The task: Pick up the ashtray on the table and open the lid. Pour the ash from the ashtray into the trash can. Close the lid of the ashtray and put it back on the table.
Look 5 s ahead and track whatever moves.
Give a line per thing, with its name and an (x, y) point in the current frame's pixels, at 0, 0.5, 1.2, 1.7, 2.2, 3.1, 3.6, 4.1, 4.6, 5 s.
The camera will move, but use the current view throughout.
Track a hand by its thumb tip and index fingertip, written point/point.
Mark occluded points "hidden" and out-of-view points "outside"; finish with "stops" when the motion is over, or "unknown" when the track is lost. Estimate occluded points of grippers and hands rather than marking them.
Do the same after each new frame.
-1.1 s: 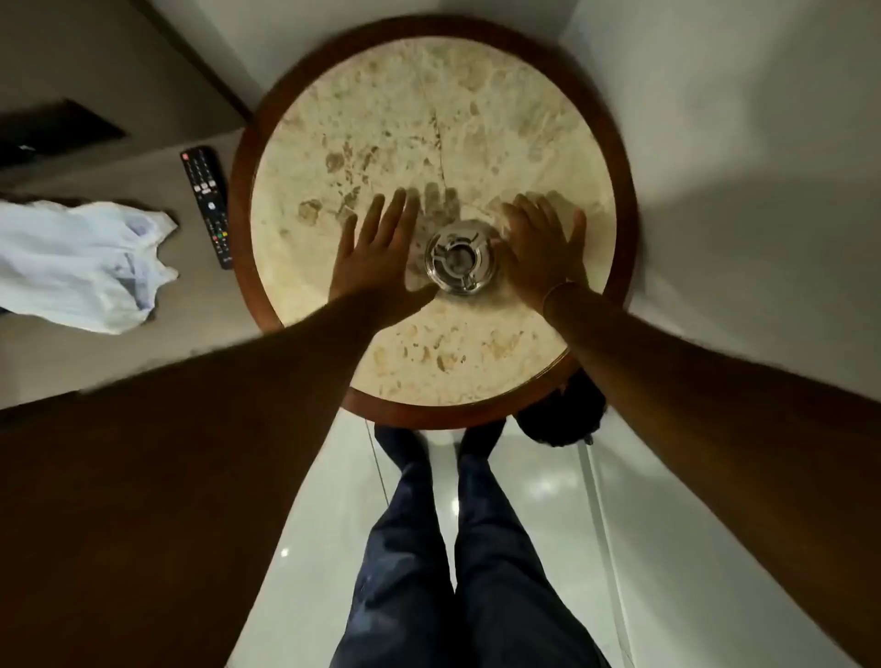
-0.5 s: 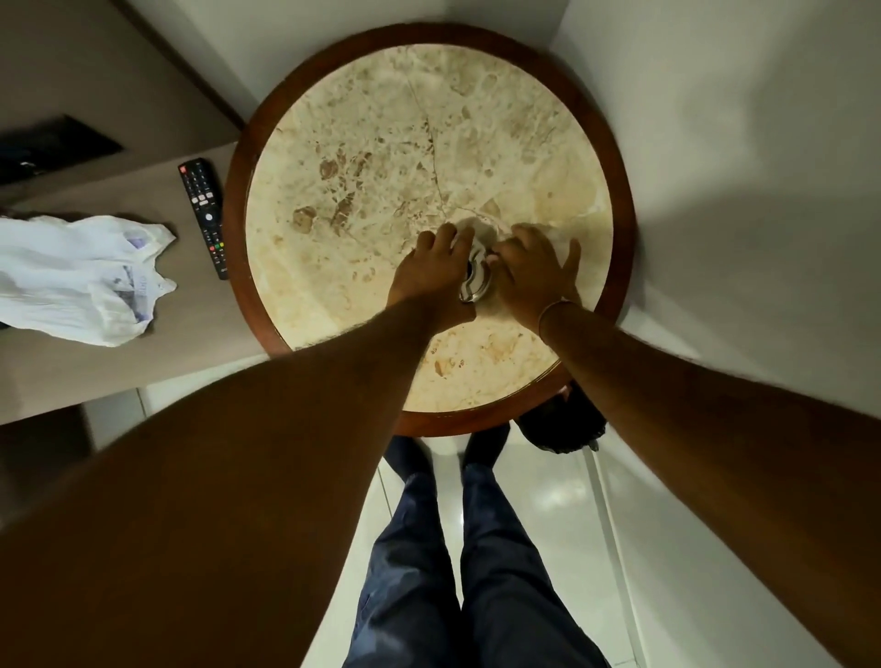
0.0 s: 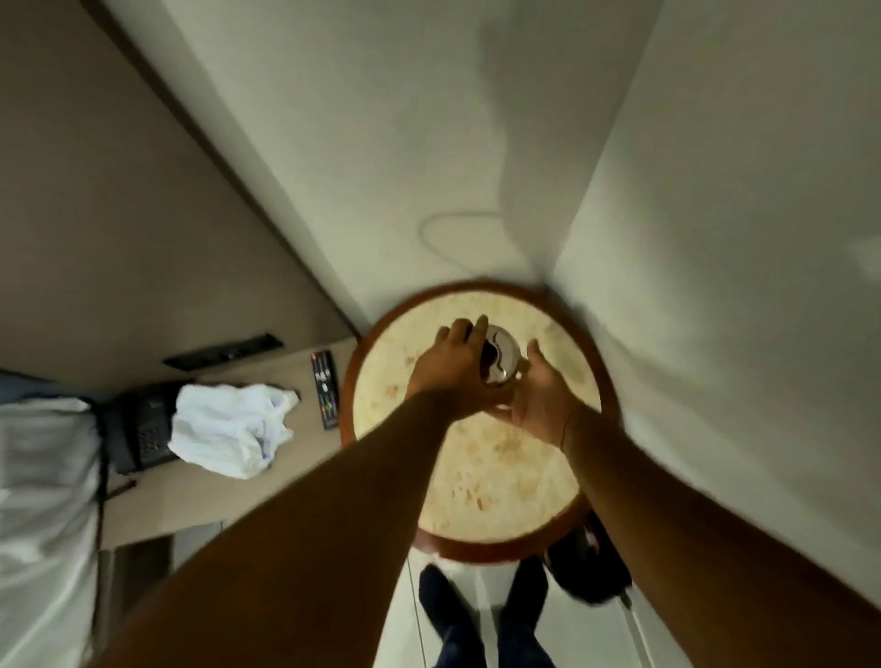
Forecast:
metal ashtray lid with center hole: (494, 355) outside hidden hidden (382, 186) (487, 483) (486, 476) (463, 458) (403, 209) outside
round metal ashtray bowl: (501, 359) outside hidden hidden (643, 110) (622, 559) (626, 563) (642, 531) (597, 275) outside
left hand: (517, 383)/(480, 312) outside unknown
right hand: (532, 344)/(492, 355) outside unknown

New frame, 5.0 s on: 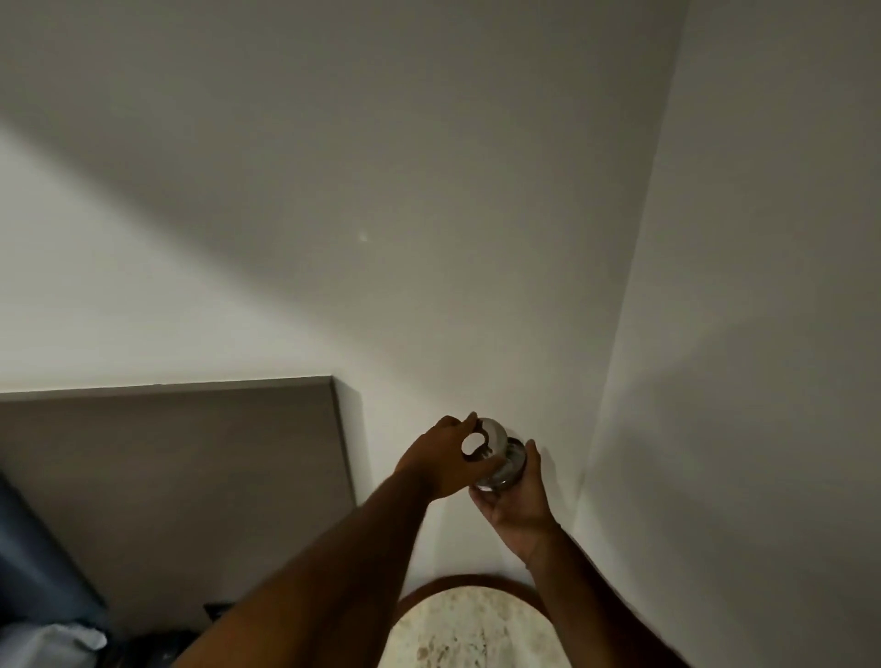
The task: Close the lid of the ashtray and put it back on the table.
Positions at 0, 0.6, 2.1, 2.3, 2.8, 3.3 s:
metal ashtray lid with center hole: (482, 443) (497, 444) (484, 467) (487, 496) outside outside
round metal ashtray bowl: (502, 463) (508, 447) (486, 472) (487, 500) outside outside
left hand: (502, 458)/(472, 411) (512, 460)/(490, 415) (505, 504)/(477, 410) (490, 514)/(462, 437) outside/(430, 616) outside
right hand: (525, 443)/(491, 445) (522, 436)/(481, 433) (493, 461)/(480, 461) (503, 496)/(499, 500) outside outside

